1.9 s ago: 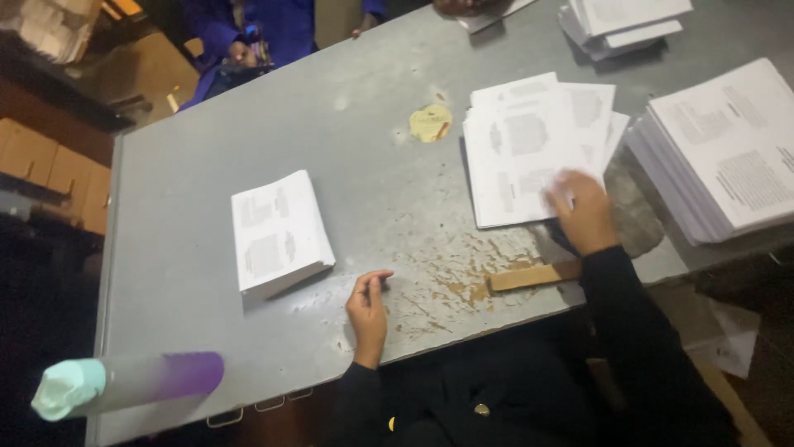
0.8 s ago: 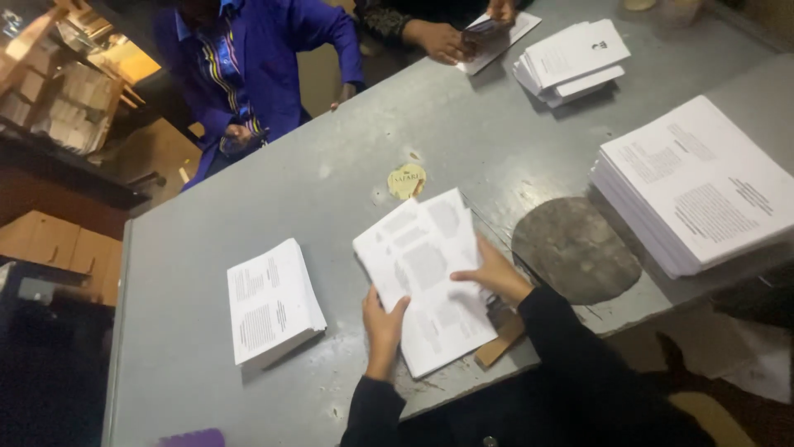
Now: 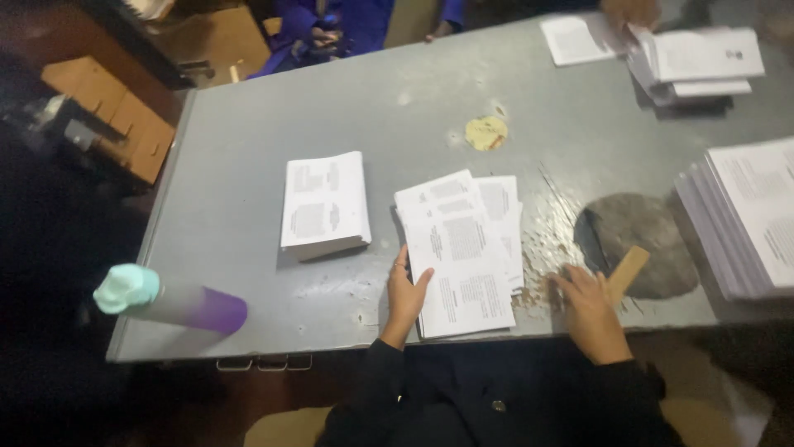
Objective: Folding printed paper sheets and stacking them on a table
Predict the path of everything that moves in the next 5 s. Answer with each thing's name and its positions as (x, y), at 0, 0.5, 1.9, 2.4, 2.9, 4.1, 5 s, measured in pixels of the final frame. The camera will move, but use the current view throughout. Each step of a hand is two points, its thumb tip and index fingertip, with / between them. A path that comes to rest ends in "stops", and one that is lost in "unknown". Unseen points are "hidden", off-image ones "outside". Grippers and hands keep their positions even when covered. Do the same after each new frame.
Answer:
bundle of folded printed sheets: (459, 255) (468, 278) (471, 275) (450, 284) (462, 285) (464, 293) (474, 288)
left hand: (433, 273)/(404, 247) (424, 298)/(405, 275) (455, 321)/(402, 253) (450, 320)/(402, 257) (456, 322)/(404, 266) stops
right hand: (566, 298)/(550, 277) (490, 291)/(510, 255) (511, 309)/(538, 243) (469, 352)/(493, 261) (537, 330)/(524, 255) (611, 332)/(587, 250) (562, 342)/(539, 249)

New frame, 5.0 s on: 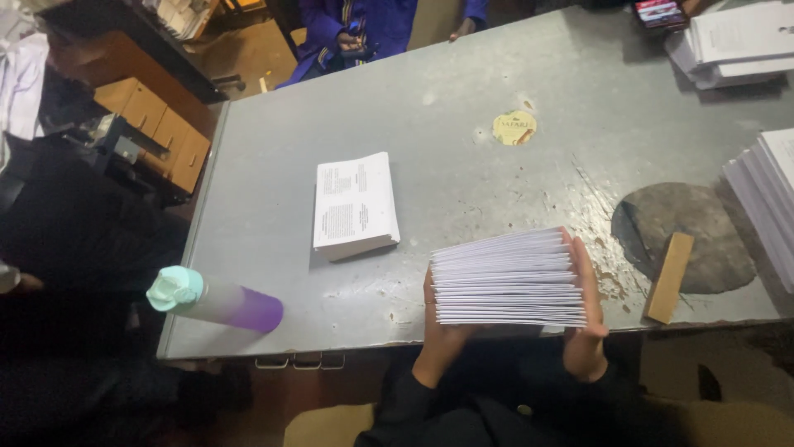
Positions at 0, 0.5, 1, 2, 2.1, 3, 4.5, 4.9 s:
bundle of folded printed sheets: (509, 279) (504, 276) (503, 278) (507, 285) (506, 288) (503, 292) (494, 306) (491, 288)
left hand: (490, 316)/(432, 260) (491, 322)/(426, 261) (490, 326)/(425, 258) (491, 333)/(421, 264) (492, 354)/(420, 268) (487, 324)/(419, 268) (458, 324)/(455, 303) (456, 315)/(451, 305)
right hand: (605, 334)/(577, 239) (592, 337)/(565, 246) (576, 266)/(561, 244) (563, 255)/(571, 248) (564, 247)/(578, 242) (512, 284)/(494, 278) (559, 315)/(555, 291) (542, 317)/(539, 306)

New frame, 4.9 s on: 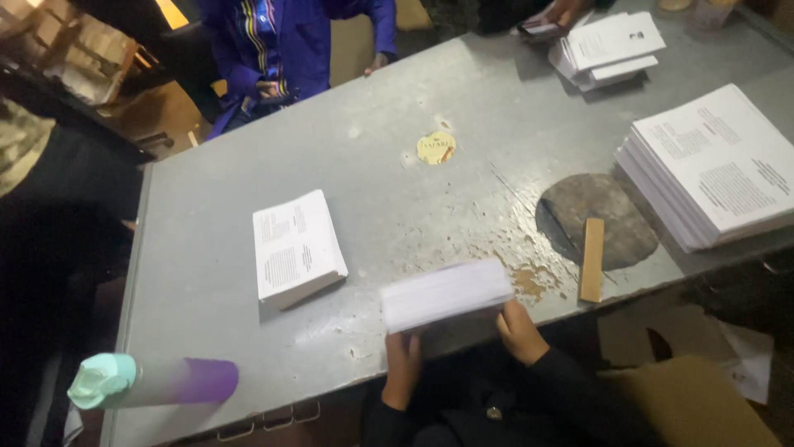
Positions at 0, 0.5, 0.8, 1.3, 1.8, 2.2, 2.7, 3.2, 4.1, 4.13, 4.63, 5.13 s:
bundle of folded printed sheets: (447, 298) (456, 295) (453, 276) (475, 298) (507, 370) (557, 356) (786, 128) (730, 155) (736, 156) (736, 156) (725, 161) (704, 164)
left hand: (418, 331)/(412, 322) (438, 331)/(421, 320) (419, 317)/(408, 296) (408, 333)/(434, 310) (470, 360)/(487, 334) (467, 294)/(492, 285) (457, 296)/(467, 294) stops
right hand: (497, 315)/(494, 305) (489, 314)/(490, 288) (500, 320)/(499, 290) (516, 322)/(513, 296) (596, 302)/(546, 311) (636, 355)/(610, 329) outside (751, 201)/(761, 190) (758, 205)/(763, 192) (757, 205)/(763, 191) (750, 206)/(751, 201) (768, 219)/outside

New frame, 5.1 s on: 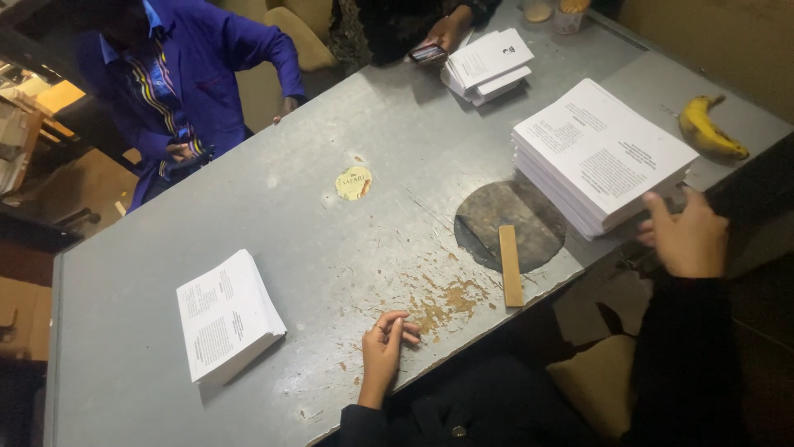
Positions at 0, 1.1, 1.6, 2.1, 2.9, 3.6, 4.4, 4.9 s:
clear plastic cup: (571, 15) (571, 15) outside (586, 33) (710, 301) (685, 280) (657, 279) (660, 282)
clear plastic lid: hidden outside outside outside (759, 299) (726, 275) (701, 267) (715, 275)
right hand: (651, 192)/(687, 186) outside outside (586, 53)/outside outside (681, 305)/(693, 265) (683, 280)/(685, 263) (689, 285)/(688, 264)

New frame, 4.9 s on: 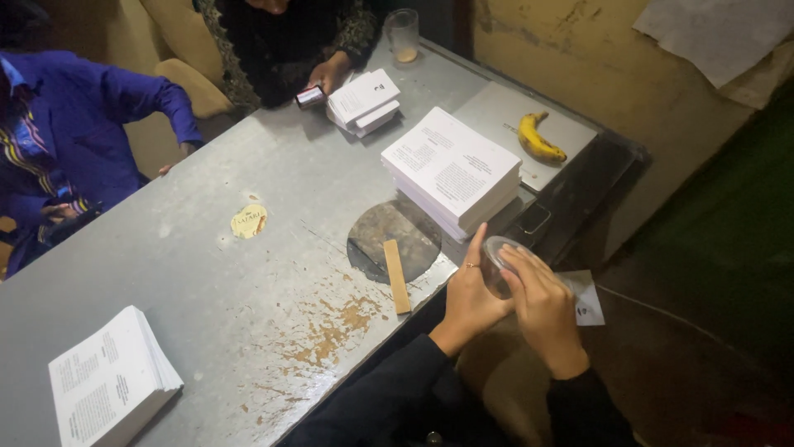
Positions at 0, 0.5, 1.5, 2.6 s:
clear plastic cup: (501, 272) (513, 283) (500, 309) (496, 307)
clear plastic lid: (511, 258) (534, 260) (529, 272) (520, 275)
left hand: (517, 293)/(484, 228) (518, 316)/(498, 237) (509, 320)/(512, 274) (504, 317)/(508, 277)
right hand: (501, 270)/(501, 253) (549, 261)/(540, 258) (505, 329)/(487, 310) (495, 323)/(486, 323)

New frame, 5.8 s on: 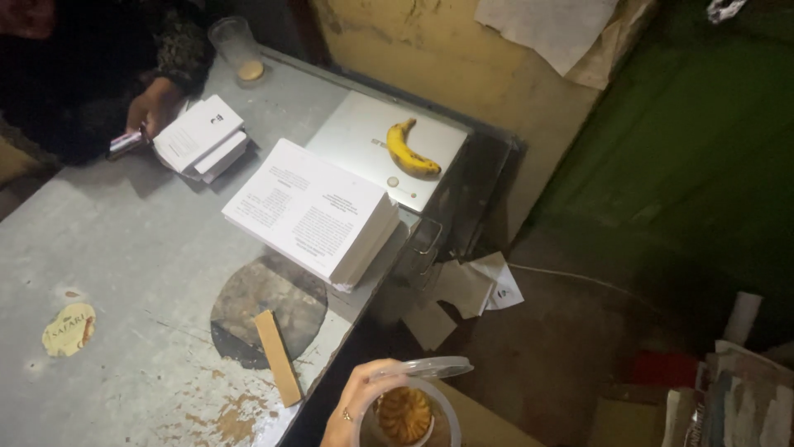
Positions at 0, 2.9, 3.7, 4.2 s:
clear plastic cup: (407, 417) outside outside outside
clear plastic lid: (424, 368) (227, 420) (300, 419) (250, 396)
ridged golden biscuit: (404, 415) (288, 289) stops
left hand: outside/(410, 380) outside/(210, 440) outside/(286, 432) outside/(239, 412)

